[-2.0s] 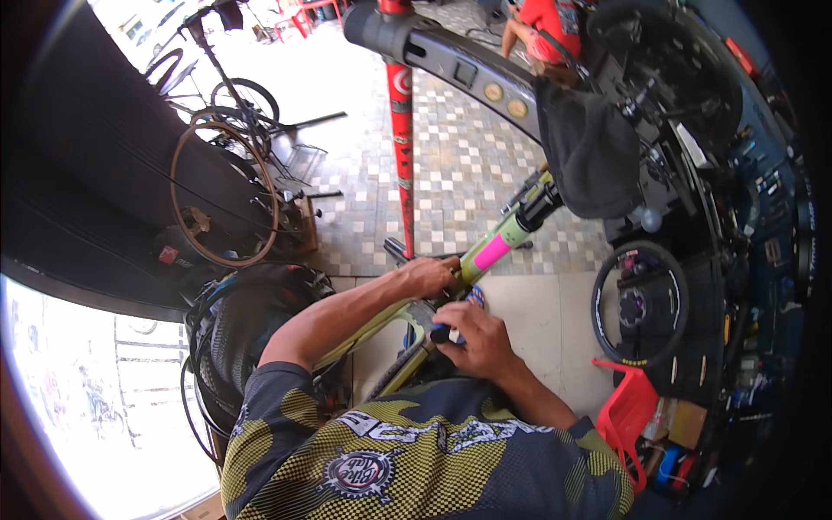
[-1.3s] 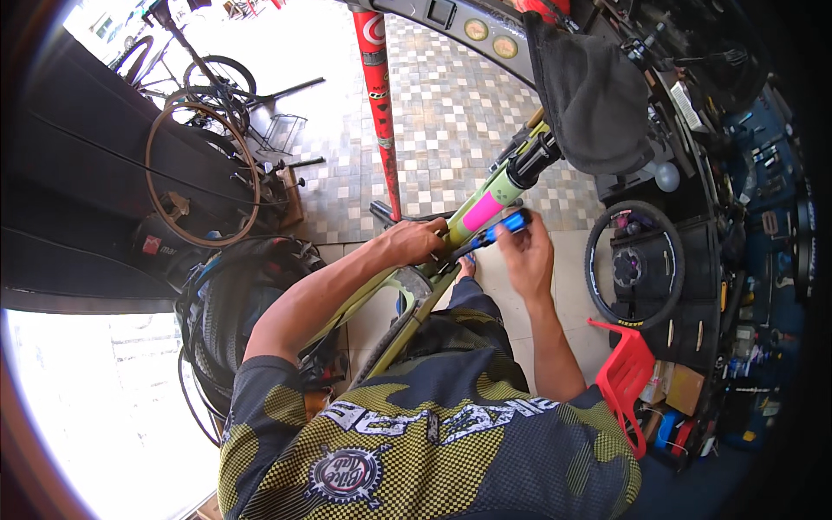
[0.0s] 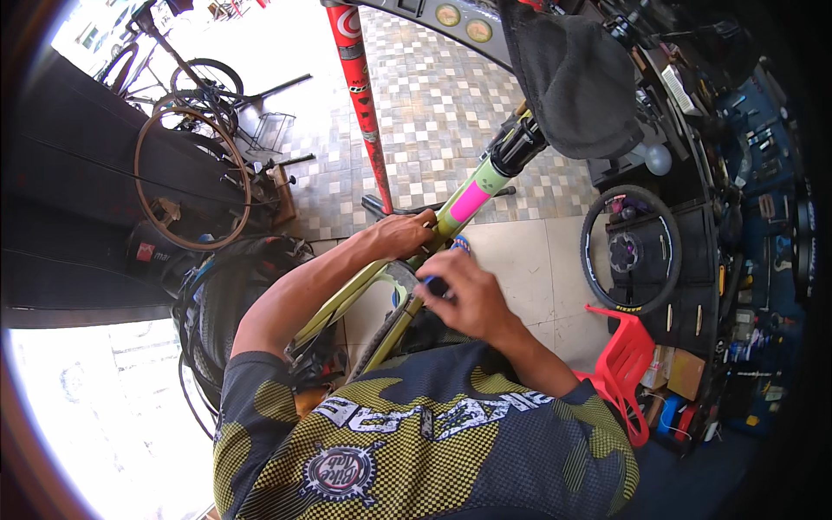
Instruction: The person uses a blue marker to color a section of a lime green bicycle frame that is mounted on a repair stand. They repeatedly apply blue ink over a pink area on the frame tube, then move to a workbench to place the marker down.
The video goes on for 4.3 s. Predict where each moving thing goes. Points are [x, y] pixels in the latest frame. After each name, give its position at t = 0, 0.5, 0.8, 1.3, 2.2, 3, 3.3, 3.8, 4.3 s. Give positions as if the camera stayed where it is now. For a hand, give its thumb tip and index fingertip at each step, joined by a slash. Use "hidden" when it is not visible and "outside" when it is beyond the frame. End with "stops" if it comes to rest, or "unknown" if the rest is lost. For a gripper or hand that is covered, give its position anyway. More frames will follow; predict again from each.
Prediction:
blue-handled ratchet wrench: [438, 279] [425, 292] [483, 227] [479, 229] [482, 223] [446, 267] [425, 291] [425, 291] [437, 274]
right hand: [428, 274]/[432, 260] [414, 300]/[411, 283] [490, 215]/[495, 205] [481, 222]/[489, 207] [483, 217]/[490, 202] [438, 279]/[441, 256] [425, 286]/[427, 265] [424, 285]/[426, 265] [437, 274]/[438, 252]

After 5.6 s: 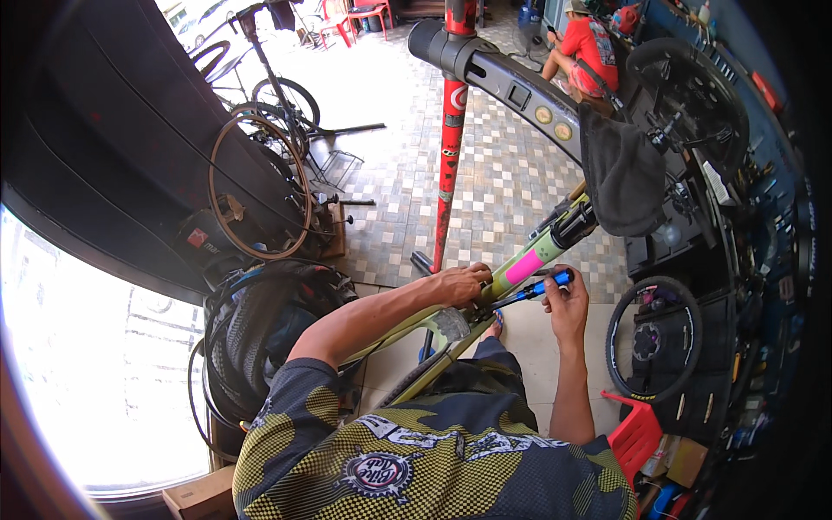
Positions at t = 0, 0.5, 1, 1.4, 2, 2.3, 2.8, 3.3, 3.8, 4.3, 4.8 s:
blue-handled ratchet wrench: [530, 291] [475, 328] [532, 291] [472, 341] [520, 299] [492, 319] [507, 306] [534, 286] [505, 305] [481, 322] [530, 292]
right hand: [546, 280]/[553, 268] [467, 333]/[475, 314] [549, 274]/[553, 268] [458, 344]/[465, 330] [521, 298]/[532, 285] [486, 322]/[496, 306] [503, 310]/[511, 296] [546, 274]/[551, 267] [500, 309]/[507, 293] [479, 325]/[488, 305] [549, 280]/[554, 270]

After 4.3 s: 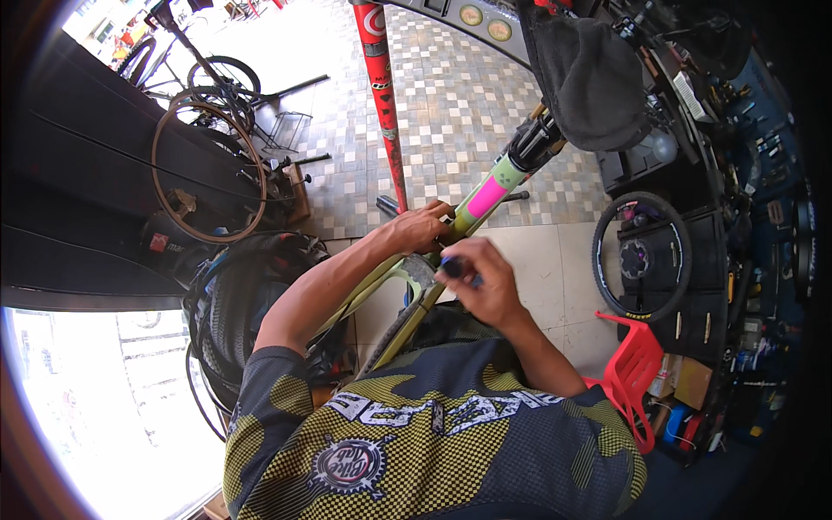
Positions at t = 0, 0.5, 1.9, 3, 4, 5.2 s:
blue-handled ratchet wrench: [450, 265] [502, 223] [502, 220] [468, 250] [494, 225] [491, 223]
right hand: [449, 269]/[454, 245] [520, 208]/[524, 196] [520, 200]/[521, 191] [460, 250]/[468, 237] [493, 221]/[502, 208] [496, 218]/[504, 207]

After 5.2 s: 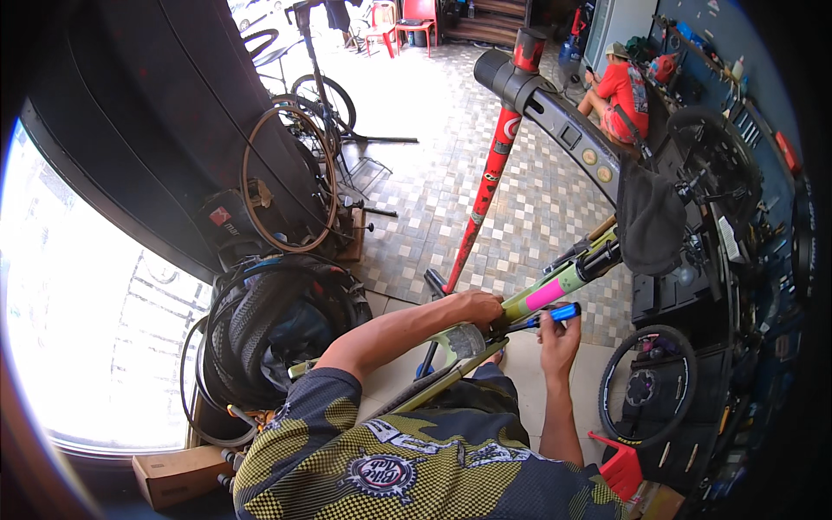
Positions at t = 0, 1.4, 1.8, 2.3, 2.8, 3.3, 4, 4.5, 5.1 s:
blue-handled ratchet wrench: [538, 320] [504, 348] [526, 331] [541, 320] [542, 319] [545, 319] [522, 325] [518, 319] [541, 313]
right hand: [543, 316]/[552, 309] [498, 346]/[508, 335] [523, 332]/[534, 323] [541, 314]/[549, 307] [533, 318]/[539, 313] [548, 312]/[554, 304] [515, 323]/[527, 307] [511, 320]/[522, 301] [534, 310]/[546, 296]

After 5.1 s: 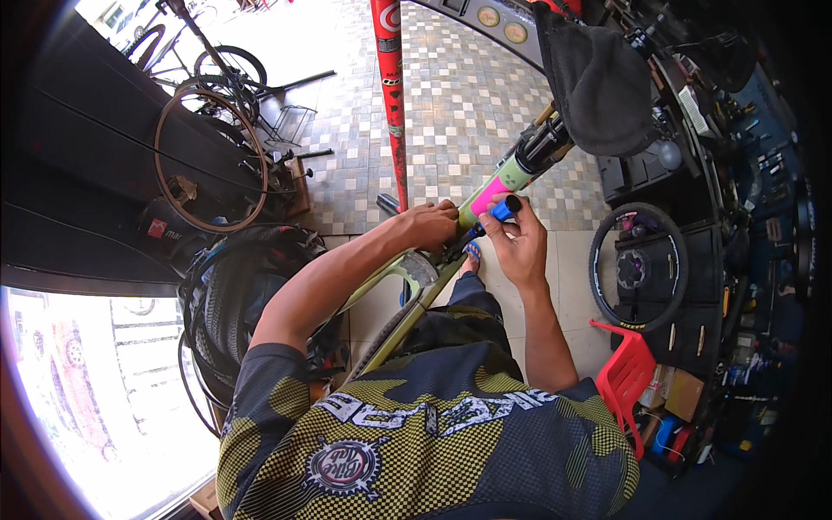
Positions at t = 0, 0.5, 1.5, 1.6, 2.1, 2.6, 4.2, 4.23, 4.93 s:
blue-handled ratchet wrench: [491, 218] [489, 232] [477, 245] [496, 224] [500, 215] [474, 249] [473, 214] [472, 215] [440, 260]
right hand: [482, 217]/[492, 197] [479, 237]/[491, 215] [471, 252]/[482, 232] [499, 220]/[510, 204] [519, 196]/[523, 189] [469, 255]/[483, 232] [460, 215]/[477, 192] [458, 218]/[475, 194] [429, 269]/[434, 245]

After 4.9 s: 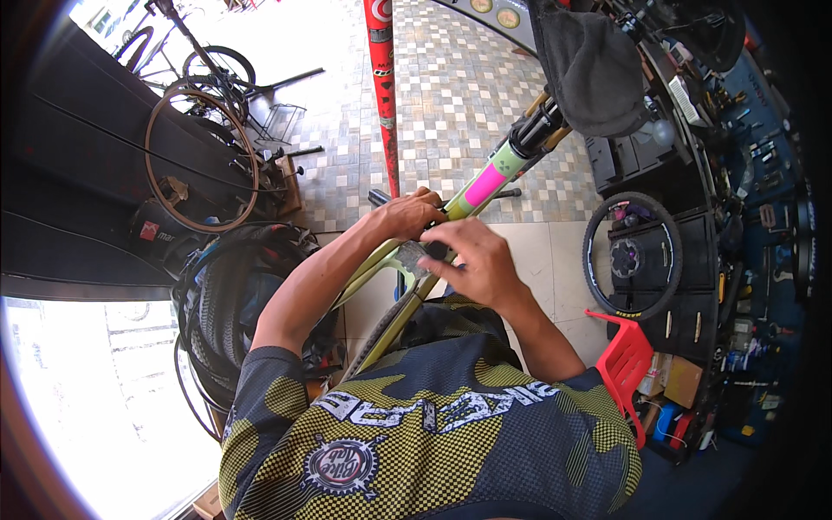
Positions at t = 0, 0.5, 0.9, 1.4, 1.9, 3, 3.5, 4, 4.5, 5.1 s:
blue-handled ratchet wrench: [437, 250] [494, 207] [494, 204] [481, 224] [485, 215] [490, 212] [496, 203] [490, 215] [488, 218] [497, 206]
right hand: [426, 259]/[431, 234] [504, 190]/[518, 177] [514, 175]/[518, 177] [477, 226]/[496, 202] [483, 209]/[501, 190] [496, 203]/[509, 186] [517, 178]/[519, 177] [499, 209]/[510, 192] [493, 217]/[503, 201] [516, 185]/[518, 179]

